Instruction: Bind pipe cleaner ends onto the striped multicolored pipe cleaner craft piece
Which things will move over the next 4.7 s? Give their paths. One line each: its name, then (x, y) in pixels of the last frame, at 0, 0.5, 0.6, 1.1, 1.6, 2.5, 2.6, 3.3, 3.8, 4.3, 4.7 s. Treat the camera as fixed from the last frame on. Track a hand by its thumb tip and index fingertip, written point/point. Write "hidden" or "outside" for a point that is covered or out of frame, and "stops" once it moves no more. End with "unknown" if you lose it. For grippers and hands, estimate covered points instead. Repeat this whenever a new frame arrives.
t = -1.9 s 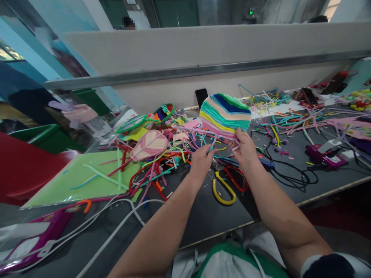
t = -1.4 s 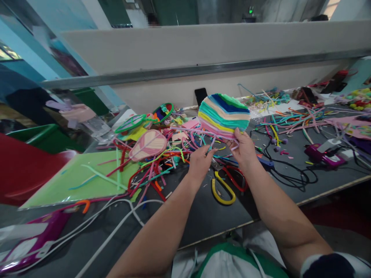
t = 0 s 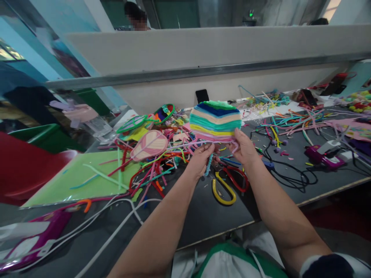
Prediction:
striped multicolored pipe cleaner fan: (216, 122) (194, 119) (196, 119) (192, 119) (201, 114) (198, 120) (193, 122) (202, 135) (227, 118) (232, 117) (225, 120)
left hand: (215, 145)/(218, 146) (206, 141)/(209, 139) (208, 141)/(210, 139) (212, 145)/(212, 137) (183, 135)/(190, 136) (195, 138)/(195, 139) (192, 137)/(194, 138) (191, 139)/(194, 136) (209, 144)/(210, 143) (212, 147)/(213, 140) (211, 147)/(213, 142)
right hand: (236, 128)/(230, 128) (220, 141)/(218, 140) (218, 142)/(217, 141) (212, 148)/(214, 147) (217, 144)/(220, 143) (211, 148)/(215, 148) (213, 146)/(216, 140) (235, 130)/(225, 130) (229, 133)/(230, 130) (226, 136)/(230, 129) (222, 139)/(224, 132)

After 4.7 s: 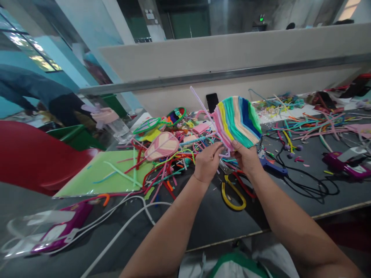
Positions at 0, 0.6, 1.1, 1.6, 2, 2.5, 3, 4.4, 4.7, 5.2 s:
striped multicolored pipe cleaner fan: (237, 123) (236, 125) (235, 126) (242, 122) (245, 117) (240, 120) (249, 117) (212, 125) (204, 129) (205, 130)
left hand: (222, 150)/(224, 145) (221, 150)/(224, 146) (221, 150)/(224, 148) (217, 148)/(215, 142) (221, 146)/(221, 142) (221, 146)/(219, 142) (222, 150)/(223, 154) (175, 137)/(198, 134) (195, 136)/(195, 129) (196, 138)/(195, 129)
right hand: (233, 142)/(236, 135) (231, 143)/(234, 136) (230, 144)/(234, 135) (236, 140)/(240, 133) (237, 141)/(241, 130) (233, 143)/(237, 136) (242, 139)/(246, 132) (232, 145)/(231, 141) (228, 146)/(224, 144) (228, 143)/(217, 150)

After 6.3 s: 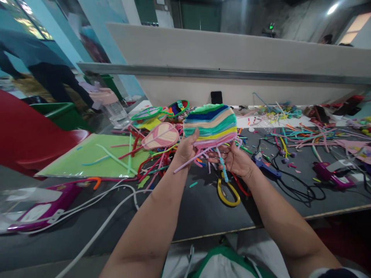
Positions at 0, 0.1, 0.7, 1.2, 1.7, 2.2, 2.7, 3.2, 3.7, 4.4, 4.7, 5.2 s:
striped multicolored pipe cleaner fan: (210, 125) (210, 125) (210, 125) (211, 125) (225, 140) (246, 129) (248, 126) (248, 129) (243, 131) stops
left hand: (200, 129)/(200, 121) (200, 129)/(199, 121) (200, 129)/(200, 122) (200, 129)/(200, 121) (205, 133)/(212, 133) (229, 148)/(231, 152) (234, 154)/(234, 156) (234, 154)/(228, 150) (234, 157)/(222, 141) stops
right hand: (232, 141)/(219, 149) (231, 142)/(219, 149) (227, 147)/(219, 149) (227, 149)/(221, 148) (239, 139)/(234, 136) (261, 131)/(258, 127) (263, 130)/(255, 126) (262, 131)/(260, 131) (257, 133)/(255, 133) (257, 133)/(256, 134) (256, 133)/(254, 134) (254, 134)/(253, 134)

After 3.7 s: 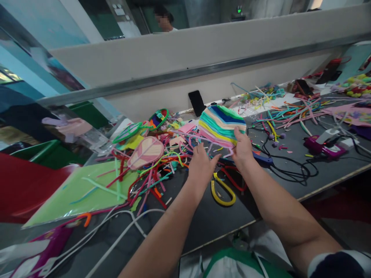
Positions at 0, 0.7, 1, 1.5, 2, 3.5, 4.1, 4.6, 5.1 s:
striped multicolored pipe cleaner fan: (222, 127) (222, 127) (221, 126) (221, 127) (229, 119) (213, 141) (208, 143) (198, 141) (189, 139)
left hand: (220, 155)/(205, 142) (219, 154)/(206, 143) (218, 153)/(206, 144) (218, 153)/(206, 145) (220, 153)/(220, 155) (189, 137)/(195, 141) (181, 136)/(185, 133) (173, 135)/(179, 133) unknown
right hand: (235, 126)/(234, 126) (235, 125)/(235, 127) (234, 126)/(234, 127) (233, 127)/(233, 127) (249, 117)/(242, 116) (230, 122)/(222, 127) (225, 125)/(214, 131) (218, 133)/(211, 136) (212, 137)/(210, 133)

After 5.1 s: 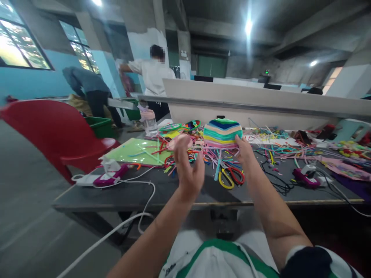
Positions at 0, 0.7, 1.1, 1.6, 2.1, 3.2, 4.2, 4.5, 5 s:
striped multicolored pipe cleaner fan: (223, 134) (216, 177) (203, 181) (204, 184) (212, 171) (209, 185) (213, 191) (218, 187) (215, 189)
left hand: (202, 157)/(193, 140) (203, 195)/(206, 193) (193, 197)/(192, 197) (195, 198)/(196, 196) (205, 209)/(208, 202) (210, 210)/(211, 213) (215, 218)/(216, 222) (212, 229)/(209, 207) (203, 210)/(204, 209)
right hand: (235, 135)/(233, 135) (234, 174)/(230, 170) (228, 186)/(223, 180) (224, 190)/(220, 185) (229, 184)/(227, 179) (229, 191)/(223, 179) (231, 184)/(227, 180) (233, 182)/(231, 179) (228, 183)/(227, 181)

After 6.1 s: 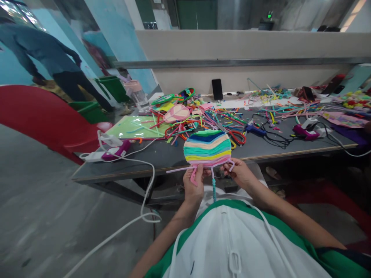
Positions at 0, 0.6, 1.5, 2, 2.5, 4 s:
left hand: (202, 165)/(205, 168) (203, 165)/(204, 168) (206, 165)/(202, 157) (207, 166)/(204, 162) (207, 166)/(205, 163) (207, 168)/(211, 170)
right hand: (225, 165)/(224, 165) (231, 159)/(230, 161) (230, 159)/(227, 160) (230, 163)/(228, 162) (229, 164)/(231, 162) (217, 162)/(219, 164)

